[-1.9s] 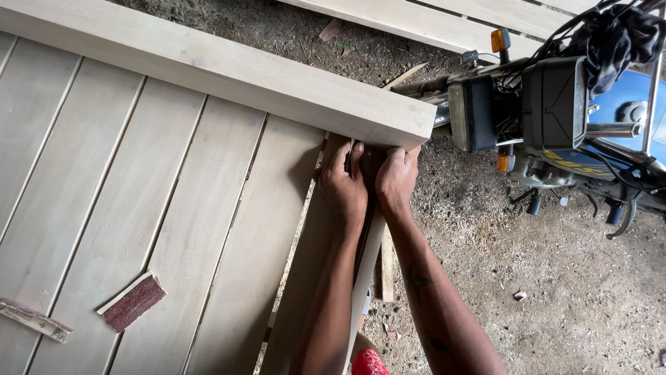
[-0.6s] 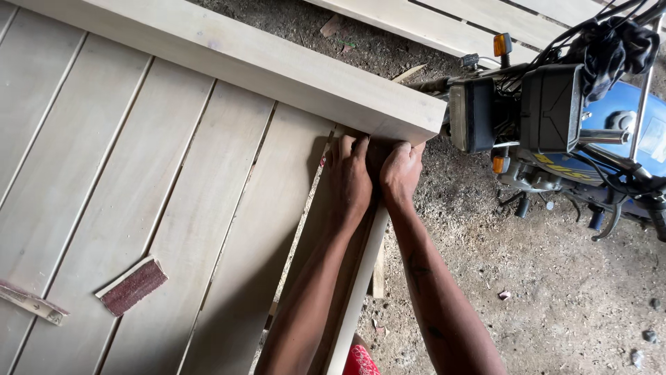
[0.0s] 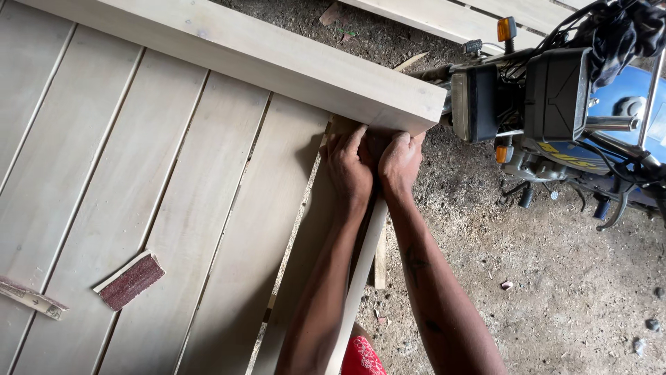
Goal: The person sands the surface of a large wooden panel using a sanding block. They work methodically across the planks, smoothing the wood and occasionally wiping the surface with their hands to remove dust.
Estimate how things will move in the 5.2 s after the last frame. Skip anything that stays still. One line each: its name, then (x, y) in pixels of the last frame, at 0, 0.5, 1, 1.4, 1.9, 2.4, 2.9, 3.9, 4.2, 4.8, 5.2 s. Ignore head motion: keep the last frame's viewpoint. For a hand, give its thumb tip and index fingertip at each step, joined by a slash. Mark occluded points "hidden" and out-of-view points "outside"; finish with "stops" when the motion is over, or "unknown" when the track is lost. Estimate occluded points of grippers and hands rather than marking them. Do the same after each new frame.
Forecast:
small folded sandpaper block: (359, 141) (361, 146) (360, 141) hidden hidden hidden hidden (344, 126) (351, 171) (364, 161) (356, 195)
left hand: (353, 155)/(362, 126) (357, 158)/(365, 129) (359, 153)/(363, 132) (362, 155)/(364, 123) (358, 157)/(365, 126) (353, 179)/(355, 150) (356, 150)/(357, 125) (351, 160)/(352, 146) (346, 206)/(347, 185) (354, 191)/(353, 191) (263, 253)/(259, 229)
right hand: (404, 134)/(410, 121) (404, 139)/(412, 129) (402, 138)/(417, 123) (404, 134)/(412, 120) (405, 136)/(407, 127) (412, 135)/(406, 131) (407, 136)/(408, 125) (407, 135)/(415, 119) (406, 136)/(405, 126) (407, 139)/(408, 132) (351, 224)/(367, 183)

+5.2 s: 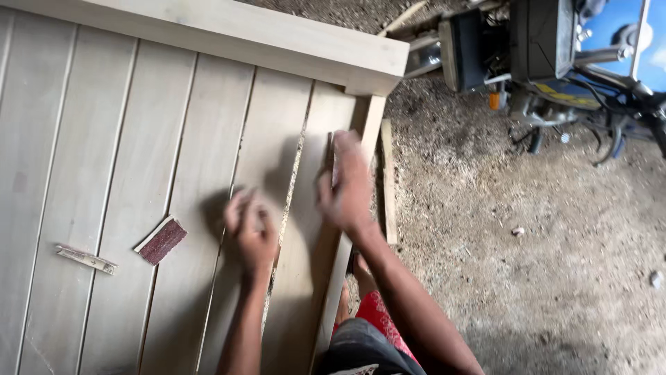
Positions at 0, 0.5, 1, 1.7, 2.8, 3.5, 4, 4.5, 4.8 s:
small folded sandpaper block: (335, 151) (349, 136) (354, 105) (354, 98) (326, 228) (337, 191) (354, 120) (324, 233) (339, 143)
left hand: (260, 207)/(254, 187) (197, 220)/(181, 204) (197, 218)/(180, 204) (197, 215)/(180, 202) (207, 222)/(180, 208) (209, 223)/(183, 209) (211, 218)/(186, 206) (208, 221)/(181, 207) (208, 223)/(181, 211)
right hand: (333, 176)/(344, 139) (314, 170)/(342, 136) (315, 135)/(348, 108) (310, 124)/(351, 95) (290, 253)/(324, 224) (302, 210)/(331, 182) (323, 137)/(352, 113) (296, 263)/(322, 227) (303, 162)/(335, 130)

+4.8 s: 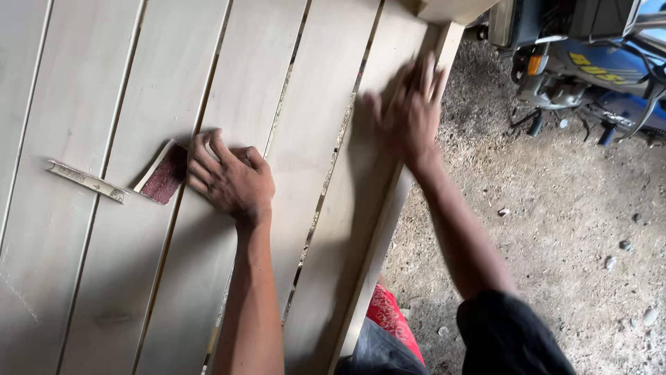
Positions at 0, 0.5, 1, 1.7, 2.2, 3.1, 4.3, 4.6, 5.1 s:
small folded sandpaper block: (416, 68) (361, 175) (335, 206) (410, 36) (391, 87) (396, 7) (229, 371) (259, 335) (225, 346)
left hand: (246, 152)/(217, 133) (243, 148)/(223, 126) (231, 126)/(224, 114) (282, 233)/(262, 226) (320, 214)/(285, 192) (429, 94)/(411, 64) outside outside outside
right hand: (370, 88)/(409, 53) (345, 224)/(354, 181) (354, 246)/(343, 229) (379, 90)/(397, 48) (357, 147)/(387, 98) (412, 47)/(390, 18) (274, 354)/outside (288, 310)/(263, 338) (232, 337)/(220, 355)

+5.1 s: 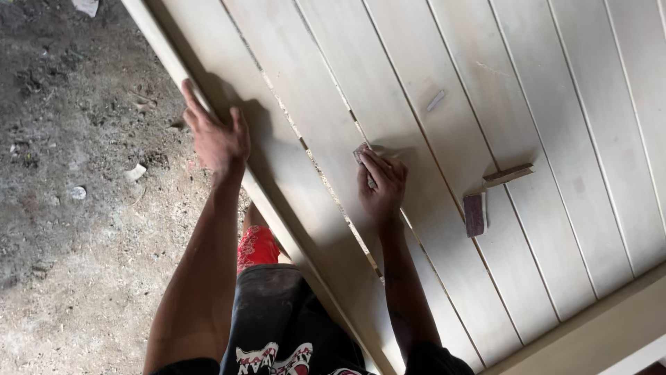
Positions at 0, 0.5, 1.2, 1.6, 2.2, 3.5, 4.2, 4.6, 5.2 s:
small folded sandpaper block: (364, 155) (357, 144) (341, 88) (330, 71) (317, 44) outside (362, 133) (355, 117) (319, 44)
right hand: (363, 162)/(364, 150) (358, 158)/(364, 134) (352, 99)/(345, 81) (332, 80)/(330, 69) (324, 57)/(316, 43) outside (366, 139)/(364, 130) (360, 130)/(358, 122) (322, 55)/(317, 42)

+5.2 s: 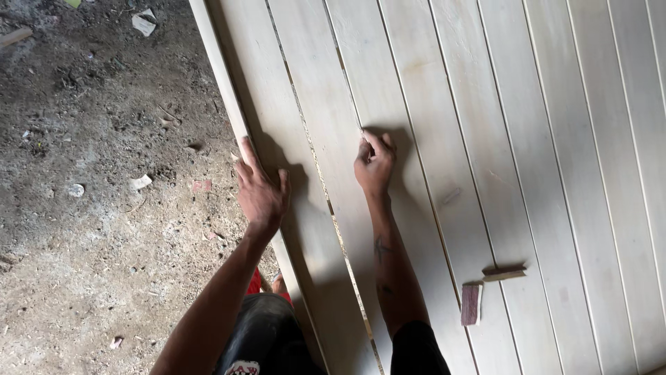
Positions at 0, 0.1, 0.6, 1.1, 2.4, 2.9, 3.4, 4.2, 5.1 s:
small folded sandpaper block: (364, 133) (360, 116) (334, 28) (340, 52) outside outside outside outside outside
left hand: (284, 164)/(239, 141) (284, 167)/(240, 140) (284, 174)/(243, 139) (281, 184)/(243, 141) outside outside outside outside outside
right hand: (365, 142)/(363, 132) (361, 124)/(359, 115) (336, 38)/(332, 25) (346, 63)/(342, 50) outside outside outside outside outside

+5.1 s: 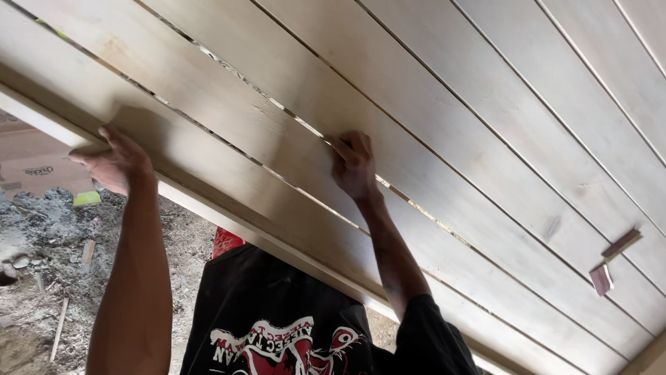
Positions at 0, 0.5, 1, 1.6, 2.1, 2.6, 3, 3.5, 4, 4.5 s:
small folded sandpaper block: (332, 142) (372, 174) (384, 181) (393, 118) (409, 129) (405, 126) (382, 108) (341, 76) (402, 121) (375, 98)
right hand: (337, 147)/(327, 137) (374, 175)/(369, 170) (387, 184)/(382, 180) (394, 125)/(388, 120) (412, 137)/(408, 127) (408, 133)/(406, 124) (387, 123)/(384, 109) (349, 94)/(342, 75) (408, 132)/(402, 118) (376, 108)/(374, 96)

